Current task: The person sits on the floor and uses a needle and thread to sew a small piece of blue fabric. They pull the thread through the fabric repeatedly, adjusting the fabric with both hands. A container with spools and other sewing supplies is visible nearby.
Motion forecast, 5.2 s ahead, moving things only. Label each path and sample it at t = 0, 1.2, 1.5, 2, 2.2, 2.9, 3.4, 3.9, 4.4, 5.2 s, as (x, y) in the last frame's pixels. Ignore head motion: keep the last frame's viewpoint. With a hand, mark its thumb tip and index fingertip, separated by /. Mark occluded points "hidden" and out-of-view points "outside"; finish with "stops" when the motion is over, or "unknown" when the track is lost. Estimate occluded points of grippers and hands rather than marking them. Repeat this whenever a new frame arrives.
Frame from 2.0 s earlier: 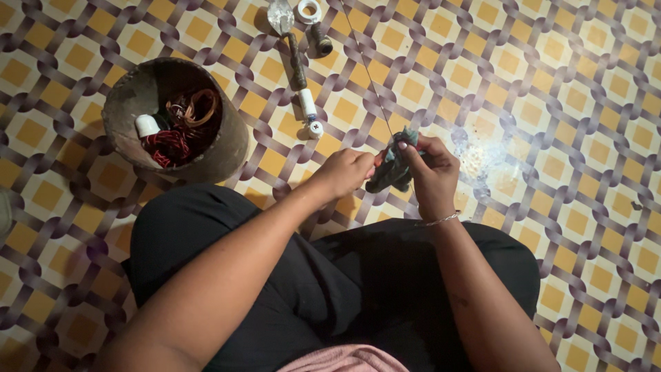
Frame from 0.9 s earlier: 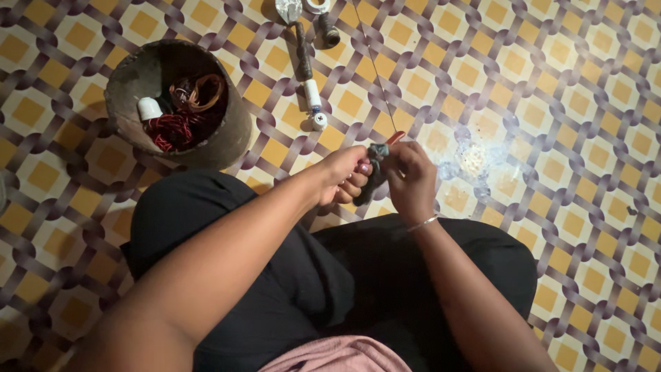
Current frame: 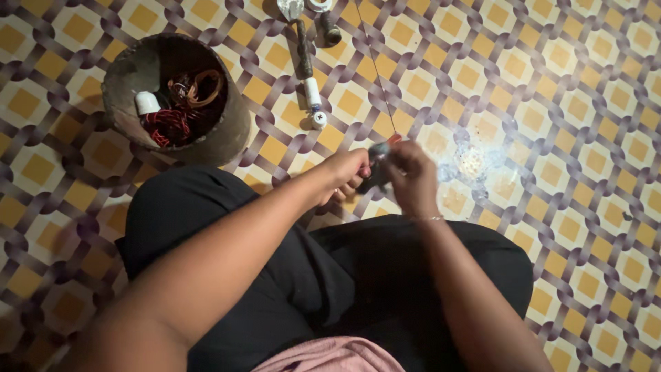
blue-green striped cloth: (377, 165) (390, 156) (375, 158) (379, 158) (378, 158) (390, 161) (393, 156) (376, 161) (373, 160) (397, 166)
small red-handled knife: (386, 146) (376, 148) (376, 149) (375, 151) (375, 152) (378, 154) (378, 156) (372, 157) (374, 150) (376, 139)
left hand: (366, 164)/(359, 174) (363, 146)/(357, 159) (364, 149)/(358, 149) (363, 156)/(361, 152) (368, 153)/(365, 154) (365, 157)/(365, 159) (367, 159)/(367, 158) (366, 156)/(362, 158) (367, 156)/(369, 162) (367, 146)/(370, 155)
right hand: (386, 158)/(388, 150) (401, 143)/(406, 132) (381, 153)/(382, 143) (382, 155)/(384, 146) (387, 153)/(390, 148) (401, 147)/(405, 140) (403, 150)/(404, 140) (388, 161)/(391, 149) (384, 163)/(387, 148) (416, 152)/(413, 134)

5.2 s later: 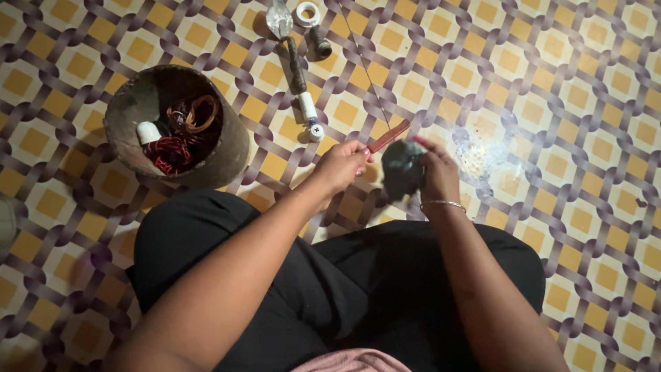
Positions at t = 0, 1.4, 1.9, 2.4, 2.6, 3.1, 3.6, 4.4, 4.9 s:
blue-green striped cloth: (401, 168) (387, 186) (388, 183) (388, 184) (389, 182) (391, 182) (402, 167) (385, 152) (382, 162)
right hand: (420, 154)/(416, 136) (406, 156)/(397, 155) (408, 152)/(397, 149) (404, 153)/(397, 151) (406, 152)/(399, 151) (406, 153)/(398, 152) (428, 143)/(422, 136) (383, 169)/(379, 148) (387, 168)/(381, 148)

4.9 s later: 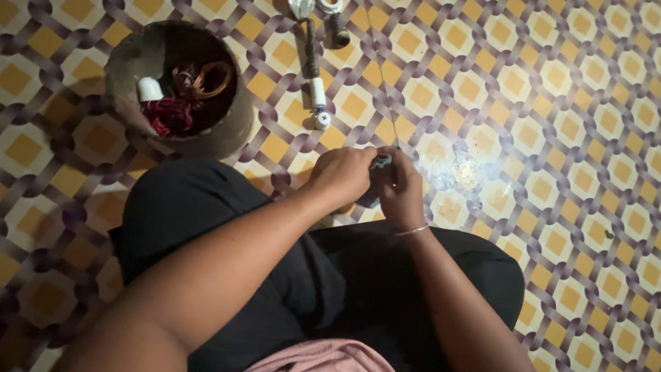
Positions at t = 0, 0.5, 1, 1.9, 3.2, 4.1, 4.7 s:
blue-green striped cloth: (380, 167) (397, 155) (419, 162) (411, 152) (405, 161) (401, 185) (391, 131)
small red-handled knife: hidden (383, 161) (385, 157) (390, 163) hidden (377, 168) (392, 102)
left hand: (365, 165)/(372, 158) (372, 160)/(372, 161) (370, 167)/(372, 163) (376, 168)/(378, 162) (368, 175)/(373, 174) (352, 143)/(349, 145) outside
right hand: (384, 174)/(381, 154) (405, 152)/(399, 151) (430, 154)/(423, 149) (418, 146)/(409, 146) (405, 158)/(395, 157) (390, 194)/(390, 183) (399, 114)/(393, 118)

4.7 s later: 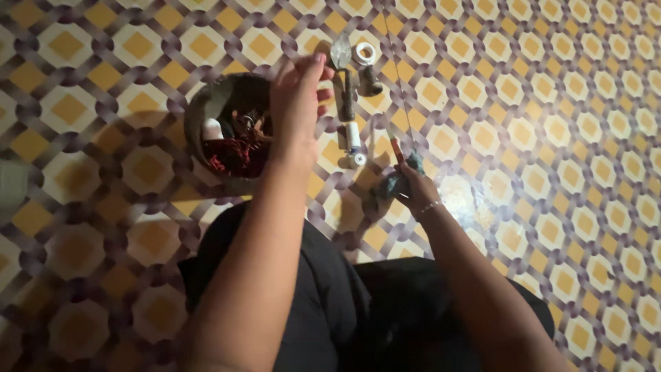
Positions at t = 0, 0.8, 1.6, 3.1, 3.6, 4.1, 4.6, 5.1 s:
blue-green striped cloth: (398, 180) (415, 168) (384, 166) (447, 233) (450, 236) (453, 224) (450, 227) (413, 205)
small red-handled knife: (399, 155) (385, 138) stops
shiny metal ring: hidden hidden hidden hidden (300, 94) (420, 184) (430, 192) (391, 204)
left hand: (327, 59)/(328, 63) (328, 73)/(330, 77) (346, 88)/(349, 90) (244, 142)/(240, 124) (290, 89)/(290, 70) (414, 171)/(429, 156) (437, 188)/(431, 170) (393, 183)/(403, 195)
right hand: (405, 165)/(399, 169) (408, 169)/(420, 167) (383, 171)/(395, 156) (456, 218)/(445, 218) (467, 219)/(467, 212) (456, 223)/(449, 216) (450, 220)/(468, 201) (408, 223)/(410, 196)

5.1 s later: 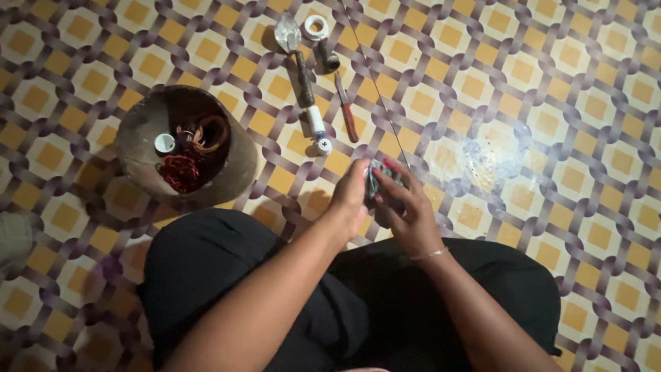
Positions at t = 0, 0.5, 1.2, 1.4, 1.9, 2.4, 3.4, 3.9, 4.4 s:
blue-green striped cloth: (380, 183) (411, 195) (396, 190) (413, 184) (419, 187) (419, 189) (402, 203) (407, 200) (412, 189)
shiny metal ring: (368, 181) (378, 177) (383, 161) (385, 165) (391, 174) (389, 171) (388, 166) (382, 172) (397, 159)
left hand: (366, 158)/(380, 168) (365, 140)/(375, 164) (371, 147)/(383, 147) (372, 149)/(385, 151) (386, 160)/(395, 160) (389, 164)/(396, 160) (383, 155)/(387, 160) (389, 156)/(391, 162) (387, 164)/(395, 163)
right hand: (379, 203)/(375, 174) (414, 176)/(414, 163) (383, 195)/(391, 184) (402, 178)/(415, 160) (411, 175)/(416, 170) (410, 174)/(412, 169) (390, 191)/(399, 184) (398, 188)/(405, 183) (397, 187)/(406, 186)

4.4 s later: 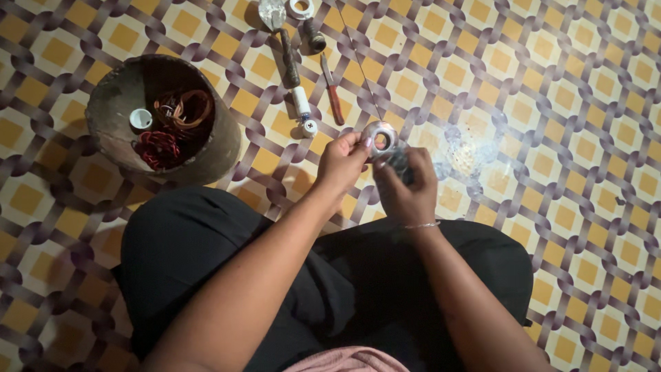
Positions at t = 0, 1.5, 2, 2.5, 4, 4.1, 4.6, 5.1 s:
blue-green striped cloth: (396, 168) (395, 173) (415, 164) (410, 157) (407, 172) (407, 170) (407, 172) (406, 176)
shiny metal ring: (379, 139) (374, 148) (392, 160) (391, 159) (396, 159) (396, 155) (397, 153) (402, 152)
left hand: (370, 144)/(377, 144) (361, 133)/(370, 138) (398, 165)/(400, 155) (396, 167)/(395, 155) (393, 168)/(396, 153) (392, 165)/(394, 151) (394, 164)/(398, 149) (395, 163)/(401, 147)
right hand: (380, 167)/(389, 165) (391, 157)/(400, 158) (412, 146)/(413, 148) (401, 154)/(403, 150) (415, 144)/(409, 144) (412, 143)/(409, 140) (418, 141)/(412, 145) (421, 146)/(408, 147)

